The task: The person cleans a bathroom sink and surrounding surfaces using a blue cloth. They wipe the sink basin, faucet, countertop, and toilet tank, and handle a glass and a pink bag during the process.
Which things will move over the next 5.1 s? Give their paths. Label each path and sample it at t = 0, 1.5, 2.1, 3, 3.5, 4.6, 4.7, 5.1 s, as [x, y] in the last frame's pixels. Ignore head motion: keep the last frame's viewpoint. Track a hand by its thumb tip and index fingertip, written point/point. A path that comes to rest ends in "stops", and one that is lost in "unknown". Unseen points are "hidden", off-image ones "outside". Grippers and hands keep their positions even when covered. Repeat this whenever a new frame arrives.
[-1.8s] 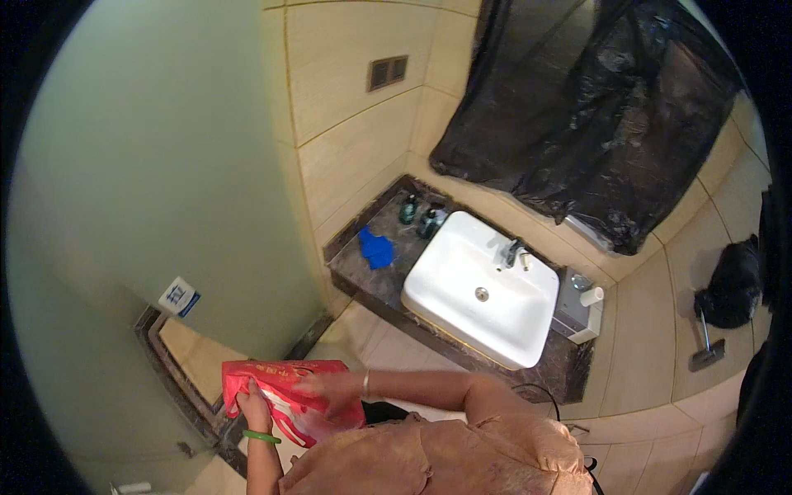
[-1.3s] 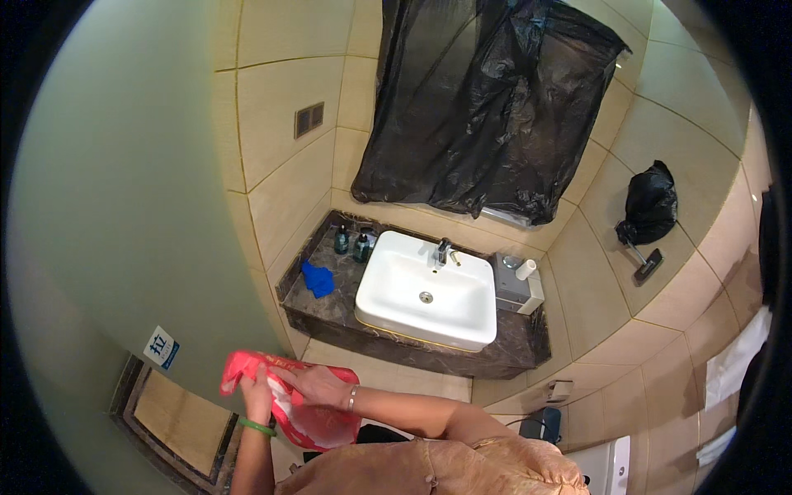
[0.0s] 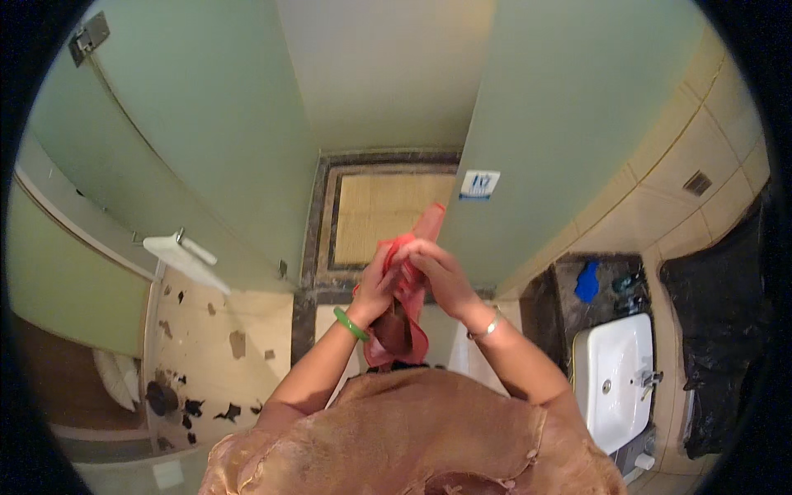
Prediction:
red tote bag: [402, 297] [470, 302] [548, 427] [473, 443] [474, 451] [427, 465] [408, 455] [361, 419]
left hand: [394, 255]/[403, 254] [482, 295]/[482, 236] [577, 407]/[595, 397] [512, 475]/[523, 477] [515, 482]/[515, 484] outside [440, 487]/[432, 493] [397, 464]/[393, 462]
right hand: [417, 254]/[404, 251] [511, 304]/[514, 295] [592, 434]/[602, 433] [490, 468]/[497, 486] [482, 475]/[477, 483] outside outside [389, 460]/[362, 464]

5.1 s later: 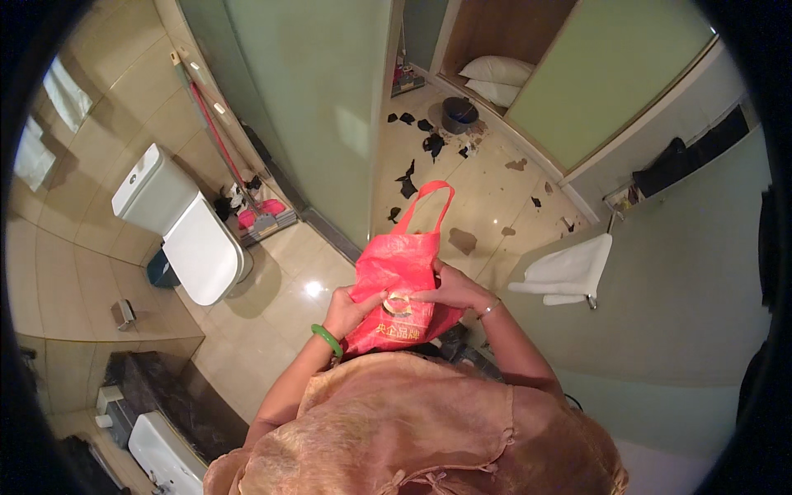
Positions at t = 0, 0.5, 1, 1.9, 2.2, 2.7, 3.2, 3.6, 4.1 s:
red tote bag: [398, 291] [427, 257] [508, 234] [474, 167] [519, 37] [477, 52] [477, 52] hidden hidden
left hand: [383, 296]/[379, 293] [388, 241]/[375, 223] [369, 230]/[368, 222] [354, 256]/[357, 262] [360, 272]/[362, 277] [342, 281]/[345, 283] [333, 363]/[340, 365] [373, 402]/[386, 394] [408, 382]/[409, 383]
right hand: [410, 296]/[410, 268] [448, 259]/[452, 248] [522, 230]/[529, 227] [492, 124]/[483, 124] [519, 39]/[520, 41] [455, 148]/[454, 145] [387, 250]/[388, 248] [340, 300]/[337, 301] [334, 332]/[325, 327]

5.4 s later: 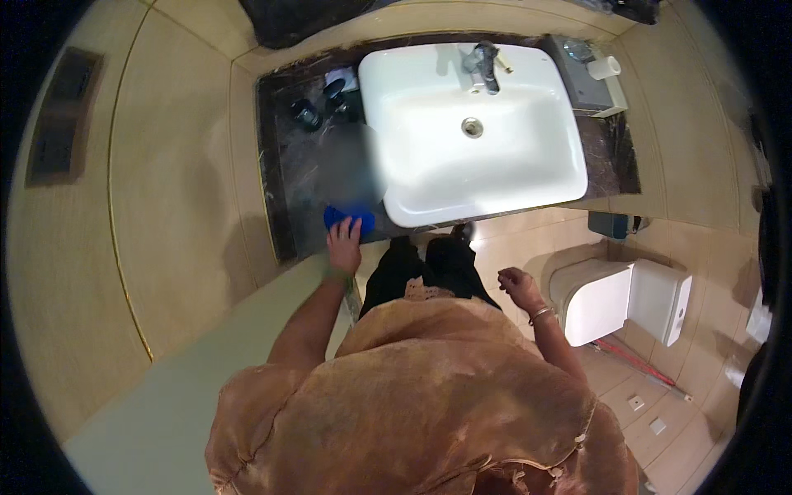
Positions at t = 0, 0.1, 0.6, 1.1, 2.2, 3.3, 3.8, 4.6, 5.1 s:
blue cloth: [349, 219] [336, 192] [414, 172] [610, 168] [618, 141] [618, 85] [623, 89] [623, 73] [620, 73]
small white roll: [603, 68] [603, 68] [603, 68] [603, 68] [603, 68] [603, 68] [603, 68] [592, 72] [582, 67]
left hand: [351, 234]/[351, 212] [344, 195]/[340, 175] [397, 198]/[396, 172] [515, 179]/[523, 161] [543, 215]/[549, 191] [533, 223]/[549, 196] [591, 99]/[588, 74] [597, 81]/[586, 62] [586, 77]/[574, 57]
right hand: [500, 276]/[500, 274] [502, 261]/[503, 259] [526, 258]/[525, 255] [554, 228]/[549, 215] [587, 155]/[589, 142] [578, 103]/[575, 89] [605, 109]/[601, 98] [591, 104]/[590, 84] [604, 98]/[606, 81]

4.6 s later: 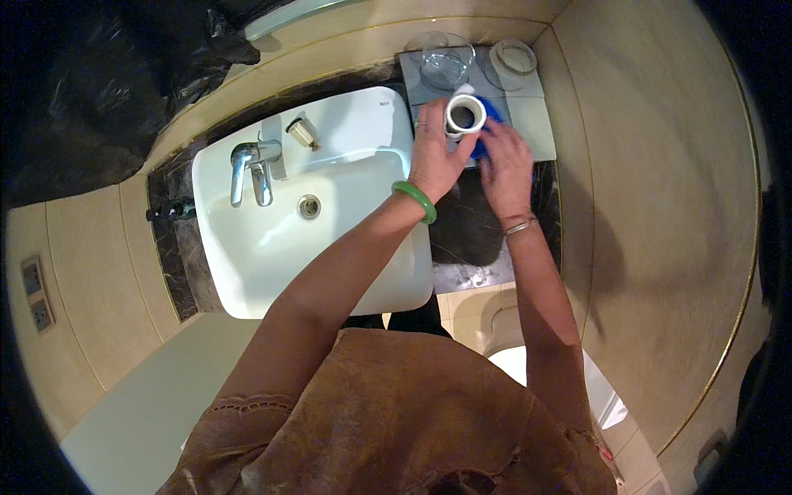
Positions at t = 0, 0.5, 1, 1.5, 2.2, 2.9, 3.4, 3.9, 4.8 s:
blue cloth: [486, 127] [522, 118] [507, 127] [525, 93] [495, 94] [529, 126] [461, 210] [315, 215] [259, 197]
small white roll: [464, 118] [448, 110] stops
clear drinking glass: [510, 64] [510, 64] [510, 64] [466, 137] [402, 243] [384, 248] [355, 234] [309, 229] [309, 218]
chrome faucet lever: [239, 172] [239, 172] [239, 172] [239, 172] [239, 172] [239, 172] [239, 172] [239, 172] [278, 140]
left hand: [478, 131]/[456, 100] [459, 126]/[437, 94] [485, 135]/[457, 65] [517, 78]/[532, 48] [380, 224]/[405, 224] [354, 216]/[390, 240] [324, 213]/[367, 238] [284, 227]/[319, 227] [284, 213]/[312, 204]
right hand: [487, 160]/[483, 129] [518, 146]/[524, 117] [508, 159]/[509, 129] [522, 111]/[526, 88] [501, 120]/[497, 87] [531, 153]/[532, 121] [472, 232]/[465, 199] [310, 204]/[325, 194] [249, 176]/[261, 191]

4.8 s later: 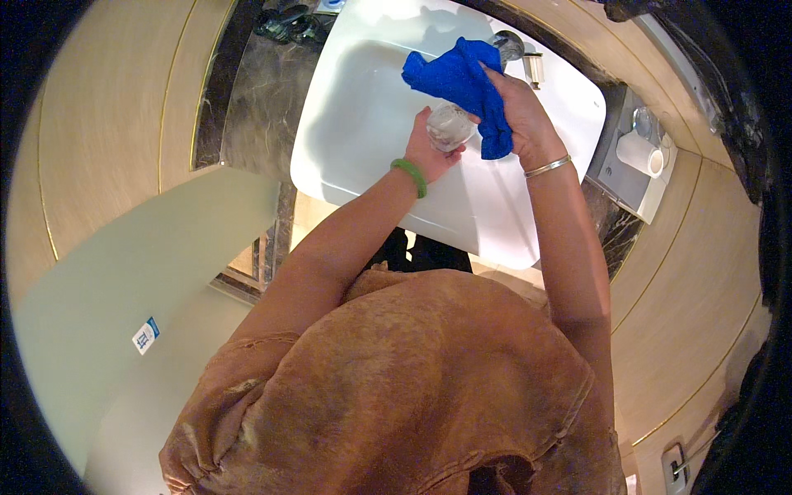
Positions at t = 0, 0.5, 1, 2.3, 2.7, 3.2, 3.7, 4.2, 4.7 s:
blue cloth: [468, 84] [531, 174] [490, 118] [498, 139] [494, 173] [589, 212] [618, 270] [627, 253] [634, 263]
clear drinking glass: [449, 127] [415, 117] [445, 128] [417, 120] [474, 148] [548, 196] [610, 246] [614, 219] [616, 241]
chrome faucet lever: [500, 48] [475, 52] [476, 46] [489, 49] stops
left hand: [426, 106]/[460, 117] [433, 113]/[399, 104] [423, 104]/[454, 117] [432, 124]/[401, 105] [472, 146]/[489, 152] [571, 181]/[586, 203] [602, 218]/[598, 204] [620, 203]/[620, 211] [632, 209]/[625, 224]
right hand: [481, 61]/[469, 80] [553, 162]/[533, 168] [520, 102]/[489, 112] [528, 121]/[502, 130] [494, 200]/[509, 181] [572, 238]/[593, 225] [623, 273]/[624, 259] [610, 263]/[643, 263] [632, 265]/[646, 262]

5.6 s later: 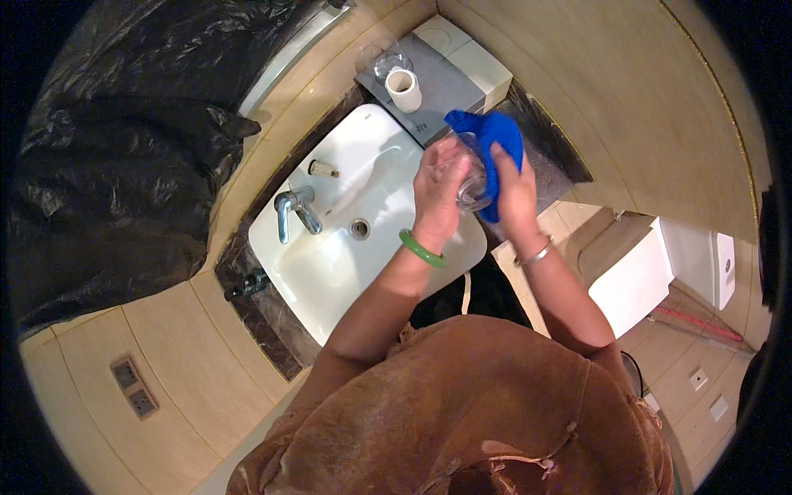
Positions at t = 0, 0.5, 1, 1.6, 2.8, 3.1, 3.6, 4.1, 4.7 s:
blue cloth: [496, 151] [488, 161] [490, 127] [498, 131] [505, 131] [511, 147] [510, 166] [522, 169] [496, 171]
clear drinking glass: [460, 171] [465, 168] [462, 167] [477, 154] [480, 143] [471, 152] [471, 151] [482, 164] [451, 143]
left hand: [464, 158]/[450, 137] [472, 171]/[448, 125] [459, 154]/[457, 132] [448, 133]/[464, 114] [482, 138]/[468, 110] [445, 131]/[470, 122] [444, 129]/[456, 109] [511, 183]/[462, 126] [475, 145]/[438, 126]
right hand: [496, 145]/[490, 138] [494, 142]/[472, 145] [483, 132]/[478, 130] [508, 120]/[483, 120] [513, 118]/[491, 119] [514, 131]/[491, 130] [517, 140]/[497, 160] [523, 152]/[507, 155] [488, 175]/[499, 150]

